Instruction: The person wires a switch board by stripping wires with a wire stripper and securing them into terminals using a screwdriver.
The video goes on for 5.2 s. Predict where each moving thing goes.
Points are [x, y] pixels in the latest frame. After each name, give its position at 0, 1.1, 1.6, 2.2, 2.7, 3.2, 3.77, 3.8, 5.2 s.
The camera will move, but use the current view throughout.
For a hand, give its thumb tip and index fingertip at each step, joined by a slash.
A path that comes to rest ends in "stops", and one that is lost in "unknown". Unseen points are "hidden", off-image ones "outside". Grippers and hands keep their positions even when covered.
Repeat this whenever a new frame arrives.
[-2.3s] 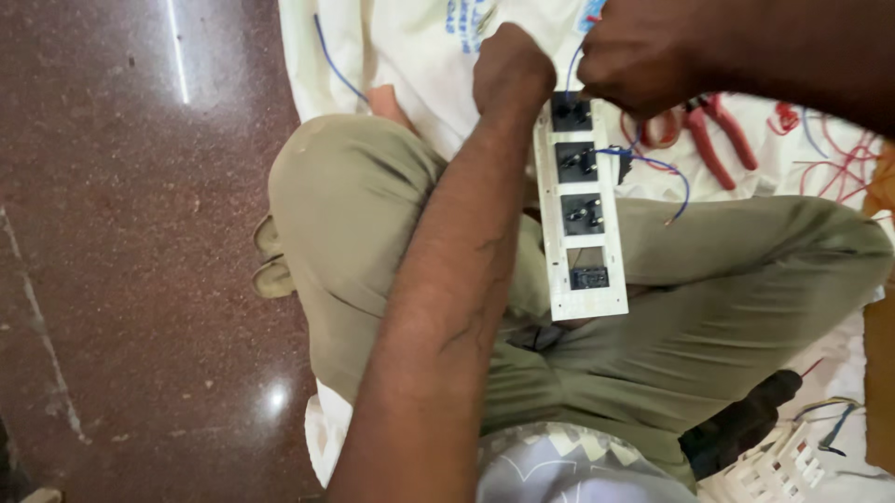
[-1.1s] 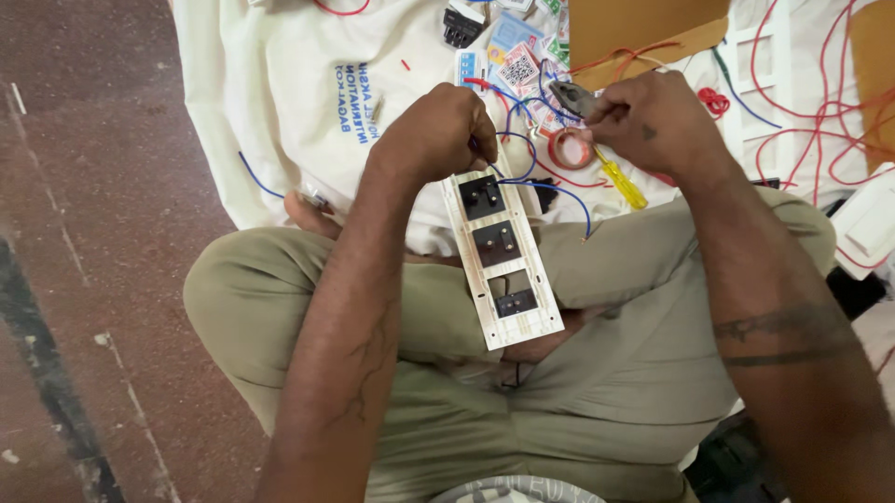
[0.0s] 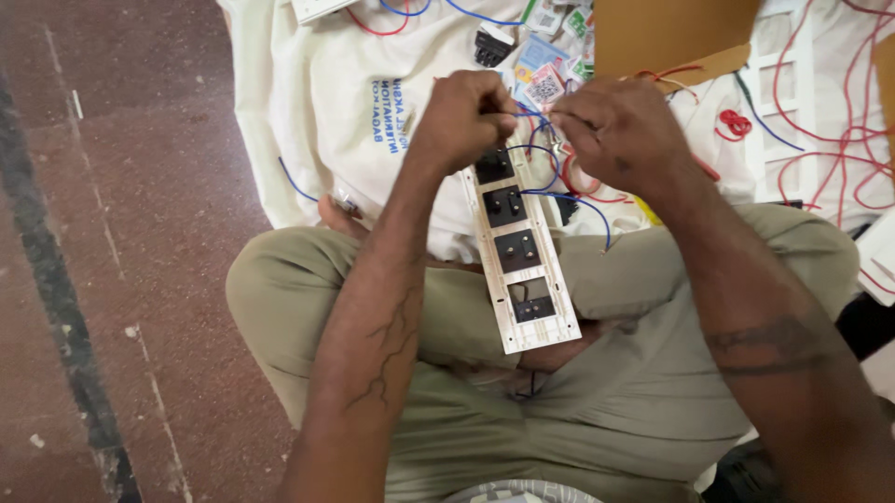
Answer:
short blue wire: [517, 113] [523, 103] [510, 90] [538, 91] [496, 95] [496, 95] [496, 95] [496, 95] [521, 80]
short blue wire: hidden hidden hidden hidden hidden [517, 85] hidden hidden [549, 79]
left hand: [508, 120]/[504, 115] [517, 99]/[506, 95] [511, 50]/[505, 38] [550, 113]/[561, 113] [410, 42]/[417, 32] [497, 26]/[516, 31] [451, 39]/[464, 43] [468, 39]/[476, 44] [540, 70]/[541, 68]
right hand: [557, 117]/[559, 113] [579, 126]/[596, 121] [602, 107]/[600, 111] [557, 135]/[556, 150] [573, 188]/[560, 182] [539, 116]/[553, 94] [565, 129]/[579, 142] [575, 103]/[592, 117] [570, 89]/[561, 101]

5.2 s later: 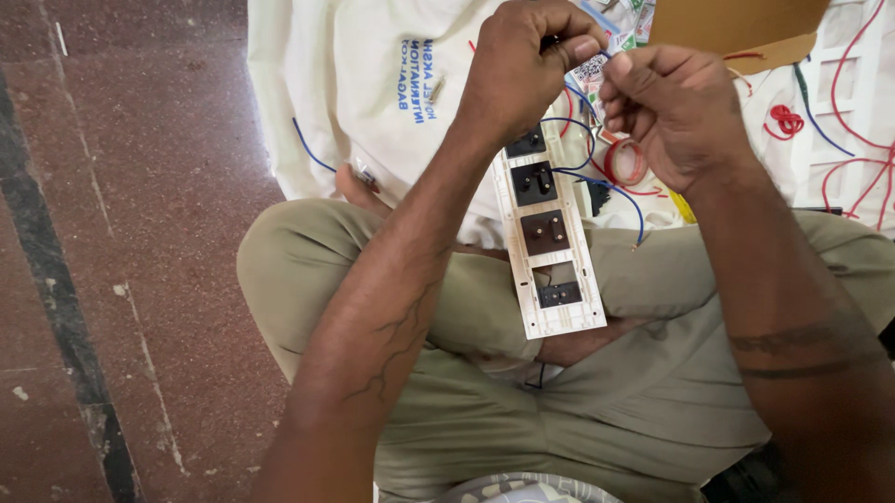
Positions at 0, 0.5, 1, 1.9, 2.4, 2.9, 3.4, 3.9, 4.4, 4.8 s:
short blue wire: [571, 50] [597, 66] [585, 64] [565, 59] [571, 62] [574, 68] [574, 82] [576, 77] [568, 79] [568, 77]
short blue wire: [601, 52] [644, 55] [622, 46] [592, 52] [576, 55] [577, 62] hidden hidden hidden hidden
left hand: [593, 40]/[594, 39] [631, 58]/[637, 63] [606, 47]/[610, 62] [560, 17]/[563, 11] [563, 49]/[571, 43] [562, 52]/[574, 49] [560, 77]/[566, 71] [565, 75]/[570, 64] [556, 76]/[557, 67] [550, 74]/[552, 63]
right hand: [624, 65]/[611, 78] [697, 36]/[672, 54] [652, 71]/[669, 42] [586, 69]/[594, 59] [596, 70]/[603, 62] [601, 73]/[603, 72] [599, 76]/[585, 93] [595, 76]/[584, 83] [569, 91]/[578, 85] [566, 96]/[585, 71]

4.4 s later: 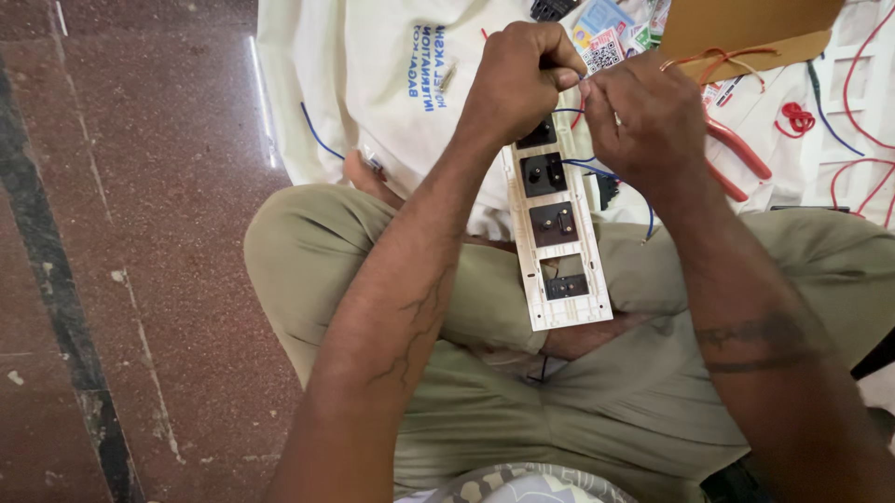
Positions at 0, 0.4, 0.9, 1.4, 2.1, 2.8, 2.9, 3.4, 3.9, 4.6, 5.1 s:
yellow screwdriver: [695, 191] [695, 191] [695, 191] [695, 191] [695, 191] [695, 191] [696, 199] [526, 163] [523, 133] [379, 216] [167, 297]
short blue wire: [580, 80] [579, 78] [591, 85] [580, 83] [569, 105] [528, 69] [528, 70] [527, 63] [529, 70] [523, 66] [534, 69]
left hand: [567, 77]/[568, 68] [561, 75]/[563, 65] [575, 85]/[577, 77] [568, 84]/[570, 78] [564, 101]/[565, 91] [532, 110]/[526, 112] [527, 113]/[519, 111] [529, 108]/[528, 96] [520, 106]/[522, 100] [515, 112]/[507, 97] [521, 125]/[517, 92]
right hand: [582, 92]/[591, 86] [579, 96]/[598, 72] [612, 87]/[604, 103] [586, 93]/[597, 100] [580, 109]/[584, 110] [674, 165]/[682, 140] [687, 158]/[708, 140] [541, 132]/[552, 134] [531, 122]/[544, 143] [586, 134]/[568, 91] [540, 151]/[555, 136]

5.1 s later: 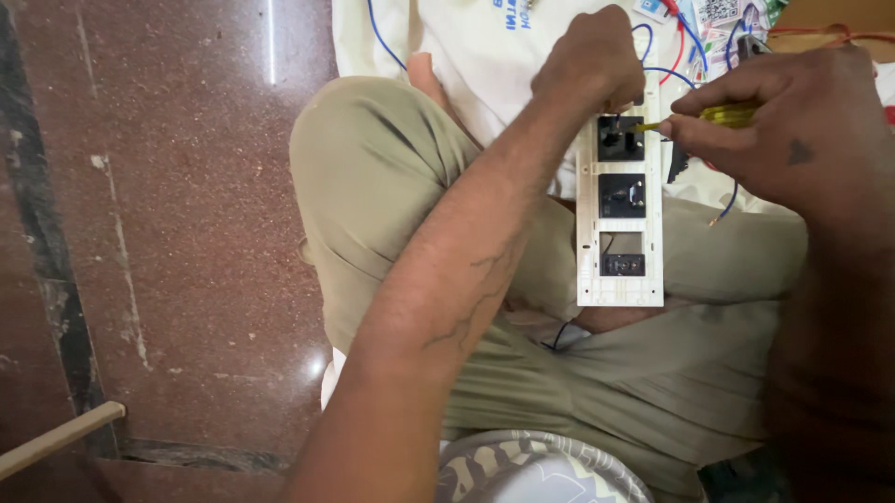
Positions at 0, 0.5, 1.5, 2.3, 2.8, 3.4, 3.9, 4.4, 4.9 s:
white switch board with black sockets: [621, 175] [621, 175] [621, 175] [621, 175] [621, 175] [621, 175] [621, 175] [657, 178] [663, 176]
yellow screwdriver: [703, 119] [682, 118] [660, 130] [674, 120] [657, 125] [665, 123] [671, 121] [697, 107] [730, 110]
short blue wire: [646, 32] [646, 31] [663, 36] [674, 44] [673, 47] [671, 51] [664, 47] [681, 43] [696, 51]
left hand: [614, 93]/[614, 56] [623, 90]/[620, 52] [635, 88]/[634, 62] [654, 94]/[649, 60] [644, 112]/[636, 76] [649, 119]/[630, 95] [635, 127]/[625, 110] [656, 59]/[627, 29] [656, 66]/[637, 87]
right hand: [668, 119]/[684, 107] [665, 121]/[693, 102] [677, 108]/[717, 120] [681, 133]/[687, 102] [678, 130]/[734, 134] [672, 120]/[737, 125] [669, 152]/[642, 115] [694, 134]/[766, 132] [724, 138]/[733, 82]

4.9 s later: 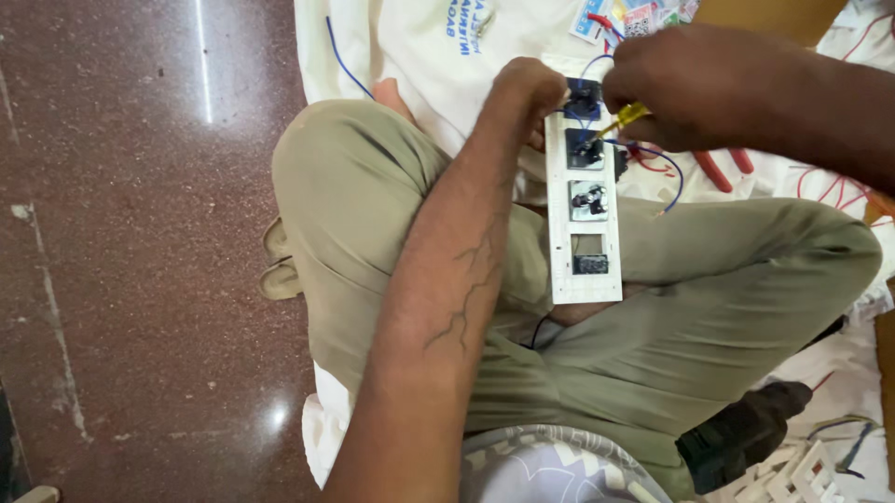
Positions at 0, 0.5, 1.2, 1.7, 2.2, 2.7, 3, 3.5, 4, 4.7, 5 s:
white switch board with black sockets: [585, 182] [582, 181] [579, 180] [576, 179] [571, 180] [569, 187] [567, 184] [585, 183] [593, 189] [596, 181] [608, 181]
yellow screwdriver: [626, 117] [615, 136] [614, 146] [611, 144] [599, 146] [601, 152] [600, 139] [667, 122] [633, 126] [565, 106] [624, 137]
short blue wire: [582, 84] [582, 84] [582, 84] [582, 84] [582, 84] [582, 84] [582, 84] [616, 67] [595, 86] [624, 63] [662, 57]
left hand: [566, 92]/[553, 111] [578, 93]/[556, 106] [572, 84]/[559, 92] [577, 79]/[555, 78] [572, 82]/[555, 83] [561, 91]/[546, 95] [562, 93]/[538, 95] [590, 84]/[543, 87] [545, 99]/[557, 91] [559, 90]/[553, 107] [581, 131]/[559, 138]
right hand: [626, 143]/[626, 100] [632, 148]/[653, 127] [623, 136]/[644, 143] [631, 159]/[672, 142] [656, 137]/[651, 122] [611, 138]/[667, 150] [619, 126]/[643, 138] [637, 139]/[646, 146] [610, 136]/[612, 139] [559, 152]/[569, 112] [607, 164]/[614, 160]

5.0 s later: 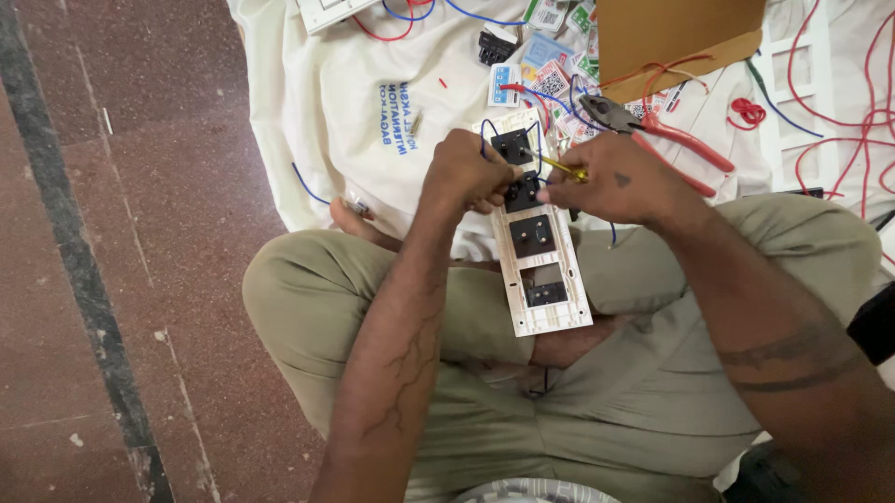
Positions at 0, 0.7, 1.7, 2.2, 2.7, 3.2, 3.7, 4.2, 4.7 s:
white switch board with black sockets: [529, 224] [529, 224] [523, 237] stops
yellow screwdriver: [564, 168] [634, 146] [691, 82] [706, 72] [702, 52] [683, 45] [576, 117] [649, 62] [608, 120]
short blue wire: [484, 136] [476, 161] [476, 161] [476, 161] [476, 161] [476, 161] [476, 161] [476, 161] hidden
short red wire: [668, 66] [668, 66] [663, 98] [664, 99] [670, 97] [654, 52] [546, 126] [488, 123] [516, 169]
left hand: [521, 173]/[503, 184] [514, 216]/[500, 231] [475, 219]/[462, 225] [503, 212]/[475, 204] [500, 186]/[454, 157] [482, 104]/[460, 81] [546, 111]/[549, 92] [474, 46]/[479, 53] [538, 135]/[548, 136]
right hand: [549, 200]/[565, 189] [610, 163]/[612, 156] [672, 118]/[684, 95] [672, 105]/[700, 89] [682, 83]/[686, 70] [652, 79]/[660, 75] [557, 156]/[552, 158] [610, 83]/[608, 86] [551, 130]/[568, 120]

